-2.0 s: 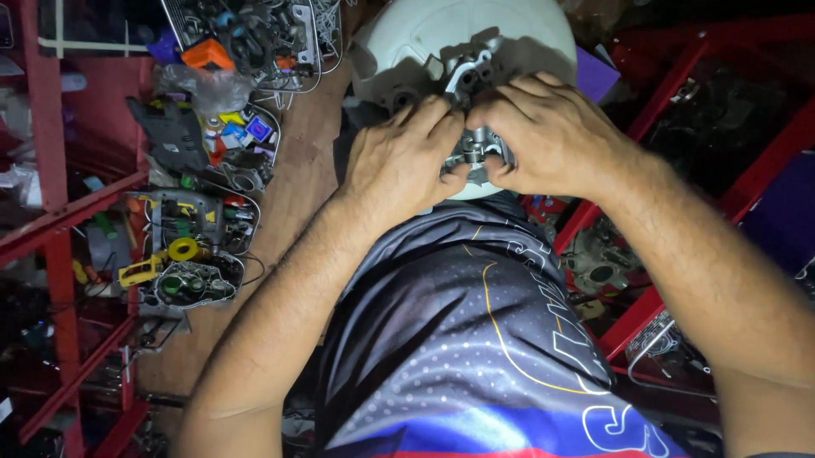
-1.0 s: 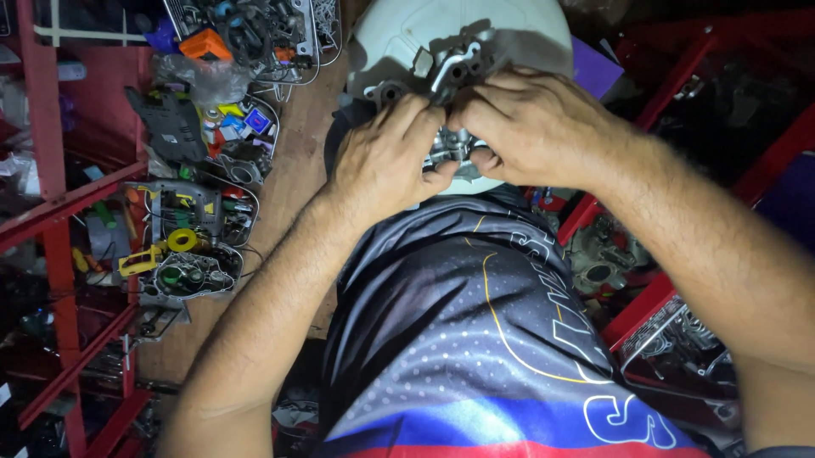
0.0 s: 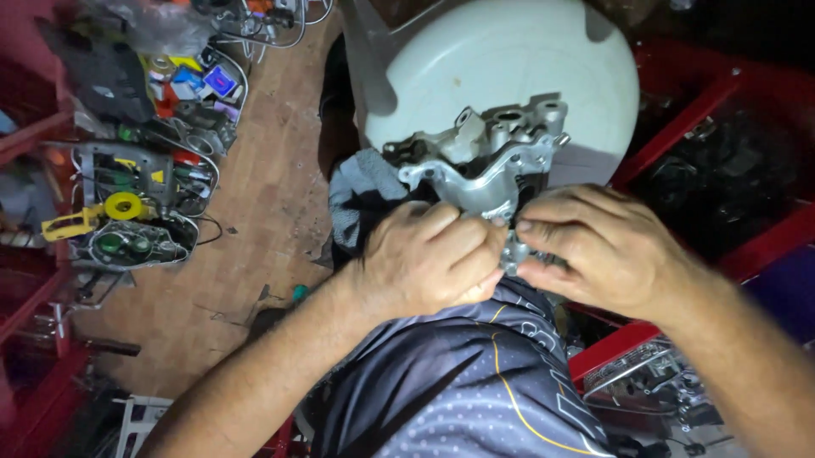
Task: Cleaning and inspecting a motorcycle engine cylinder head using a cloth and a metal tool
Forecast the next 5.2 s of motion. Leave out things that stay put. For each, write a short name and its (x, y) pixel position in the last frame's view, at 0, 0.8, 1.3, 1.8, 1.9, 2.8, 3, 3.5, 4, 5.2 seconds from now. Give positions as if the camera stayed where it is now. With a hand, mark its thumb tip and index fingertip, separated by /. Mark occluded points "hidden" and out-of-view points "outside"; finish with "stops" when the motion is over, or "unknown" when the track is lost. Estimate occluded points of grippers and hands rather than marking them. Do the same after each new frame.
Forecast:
small metal rocker arm: (513, 251) (526, 263) (515, 253) (524, 260) (520, 256) (504, 240) (509, 238) (508, 246) (505, 247) (499, 242)
left hand: (504, 257)/(500, 228) (520, 276)/(494, 226) (481, 266)/(489, 219) (513, 272)/(494, 223) (507, 265)/(490, 222) (504, 264)/(486, 234) (507, 266)/(492, 228) (496, 266)/(488, 223) (479, 257)/(481, 215) (505, 268)/(484, 224)
right hand: (512, 274)/(530, 233) (513, 242)/(513, 220) (520, 237)/(504, 213) (521, 245)/(510, 212) (525, 245)/(514, 214) (523, 252)/(528, 221) (526, 252)/(528, 221) (519, 262)/(524, 215) (511, 249)/(520, 203) (524, 200)/(525, 191)

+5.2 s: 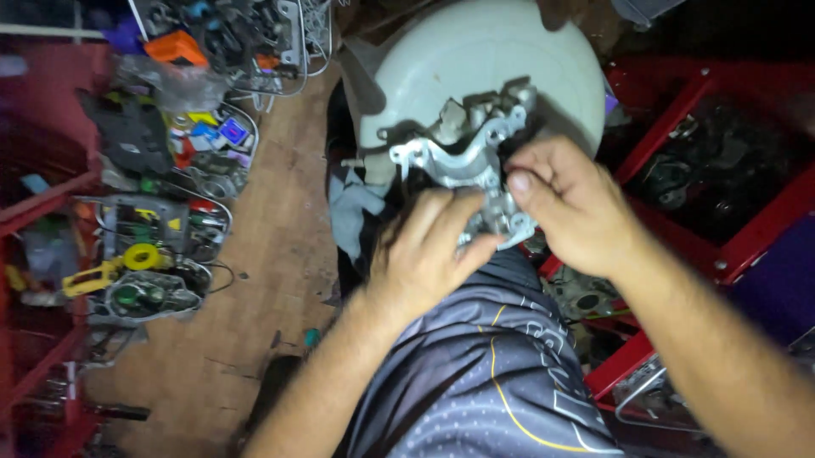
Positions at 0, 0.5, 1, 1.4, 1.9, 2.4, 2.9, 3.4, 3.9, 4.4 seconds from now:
small metal rocker arm: (494, 211) (499, 206) (502, 209) (492, 207) (494, 202) (492, 197) (487, 194) (499, 193) (485, 201) (485, 201)
grey cloth: (353, 210) (353, 210) (353, 210) (353, 210) hidden hidden hidden hidden (451, 319) (458, 258)
left hand: (503, 237)/(479, 199) (501, 213)/(478, 192) (506, 232)/(482, 195) (502, 232)/(482, 198) (493, 227)/(477, 192) (484, 230)/(474, 181) (471, 226)/(472, 194) (479, 225)/(478, 192) (516, 303)/(510, 258) (488, 237)/(520, 164)
right hand: (515, 180)/(516, 174) (529, 203)/(519, 200) (519, 190)/(513, 176) (498, 192)/(506, 174) (488, 181)/(505, 176) (506, 224)/(500, 158) (488, 233)/(499, 167) (518, 225)/(509, 155) (471, 336)/(470, 283) (463, 280)/(483, 245)

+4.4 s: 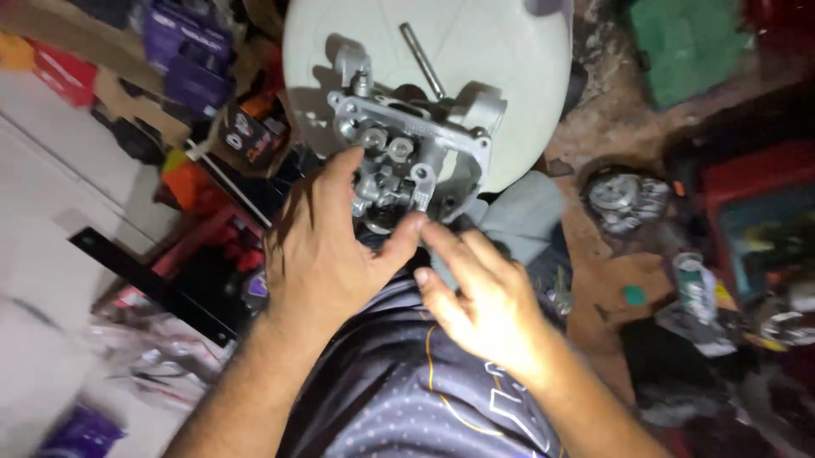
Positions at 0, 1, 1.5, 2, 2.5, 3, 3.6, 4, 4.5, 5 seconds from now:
small metal rocker arm: (379, 193) (384, 180) (393, 194) (395, 195) (414, 221) (418, 211) (406, 214) (397, 208) (388, 201) (381, 206)
left hand: (419, 216)/(355, 153) (401, 200)/(363, 147) (397, 194)/(400, 156) (383, 213)/(407, 174) (373, 210)/(394, 189) (384, 203)/(399, 189) (382, 212)/(397, 199) (389, 224)/(400, 195) (380, 221)/(403, 198) (386, 221)/(402, 207)
right hand: (425, 273)/(425, 225) (412, 250)/(424, 210) (403, 216)/(422, 215) (411, 217)/(425, 217) (432, 239)/(453, 241) (434, 225)/(451, 231) (423, 223)/(437, 227) (416, 233)/(440, 210) (406, 224)/(425, 209) (406, 223)/(416, 210)

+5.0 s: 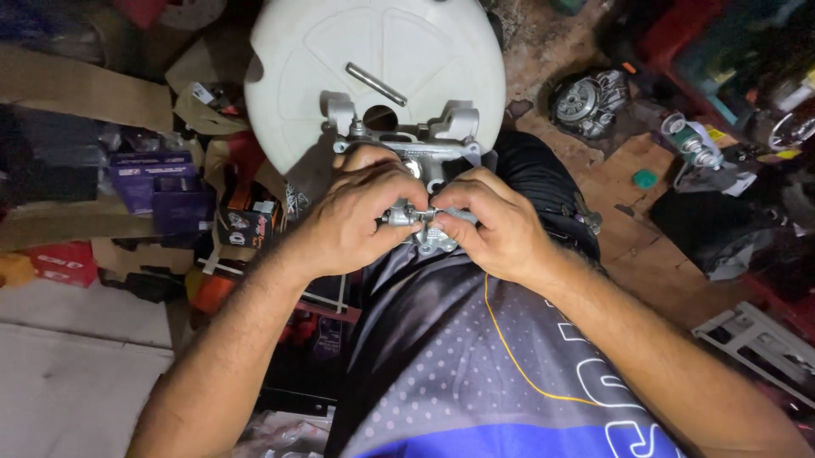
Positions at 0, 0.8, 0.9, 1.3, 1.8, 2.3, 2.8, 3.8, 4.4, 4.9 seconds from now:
small metal rocker arm: (407, 214) (416, 220) (415, 217) (406, 209) (418, 212) (403, 204) (400, 206) (391, 213) hidden hidden
grey cloth: (456, 221) (456, 221) (456, 221) (456, 221) (456, 221) (456, 221) (456, 221) (456, 221) (456, 221) (622, 217)
left hand: (416, 224)/(425, 205) (411, 215)/(421, 208) (412, 216)/(417, 207) (401, 223)/(399, 171) (402, 231)/(394, 196) (400, 230)/(386, 193) (397, 223)/(388, 188) (395, 230)/(380, 172) (406, 277)/(378, 246) (592, 220)/(585, 158)
right hand: (436, 215)/(437, 201) (434, 218)/(439, 208) (432, 215)/(437, 209) (440, 214)/(456, 203) (445, 210)/(453, 205) (465, 215)/(481, 195) (454, 216)/(465, 195) (472, 207)/(478, 188) (489, 221)/(490, 199) (755, 246)/(745, 242)

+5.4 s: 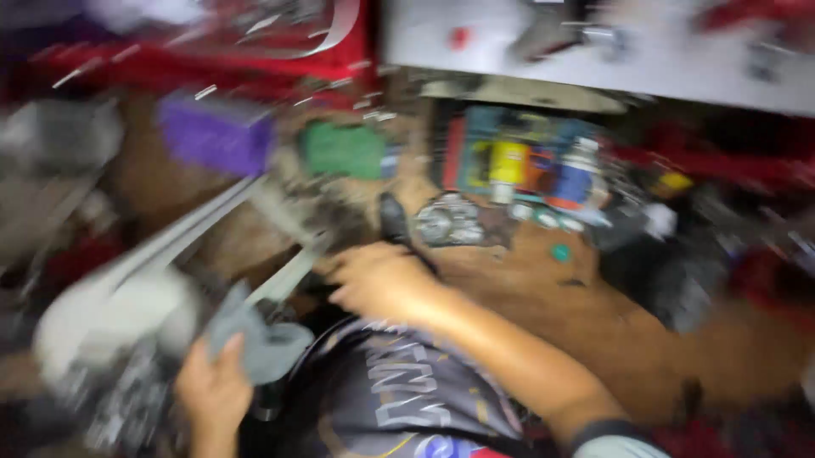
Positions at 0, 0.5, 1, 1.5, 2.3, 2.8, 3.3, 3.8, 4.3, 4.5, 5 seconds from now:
grey cloth: (255, 341) (275, 374) outside outside (127, 451) (237, 370) (250, 388) outside (208, 452) outside outside
left hand: (233, 339)/(227, 337) (212, 408)/(236, 395) outside outside outside (175, 383)/(187, 386) (205, 415)/(205, 414) outside outside outside outside
right hand: (334, 298)/(323, 276) (360, 257)/(356, 243) (96, 363)/(114, 342) (81, 341)/(103, 321) outside (211, 400)/(207, 398) (202, 422)/(183, 403) outside outside/(149, 450) outside outside

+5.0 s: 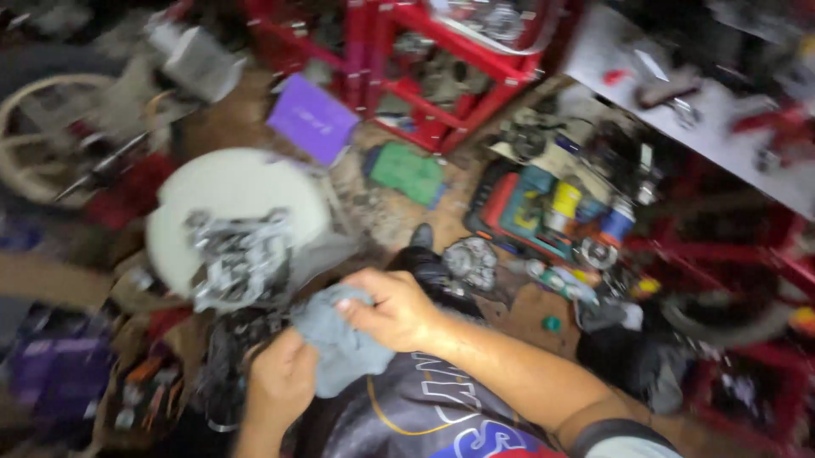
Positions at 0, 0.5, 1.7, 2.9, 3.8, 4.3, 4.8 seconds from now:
grey cloth: (339, 338) (388, 290) (414, 220) (390, 202) (502, 37) stops
short steel shaft: hidden hidden (433, 181) (441, 154) (414, 175) (412, 183) (440, 115)
small black oil bottle with red label: (662, 93) (662, 93) (662, 93) (662, 93) (662, 93) (659, 95) (587, 83)
left hand: (305, 345)/(305, 360) (370, 275)/(373, 260) (405, 207)/(403, 220) (349, 215)/(319, 199) (423, 183)/(408, 168) (427, 184)/(410, 174) (444, 145)/(429, 150)
right hand: (342, 304)/(341, 289) (408, 234)/(405, 235) (446, 192)/(421, 167) (466, 162)/(455, 147) (525, 27)/(526, 2) (628, 101)/(677, 104) (581, 111)/(594, 73)

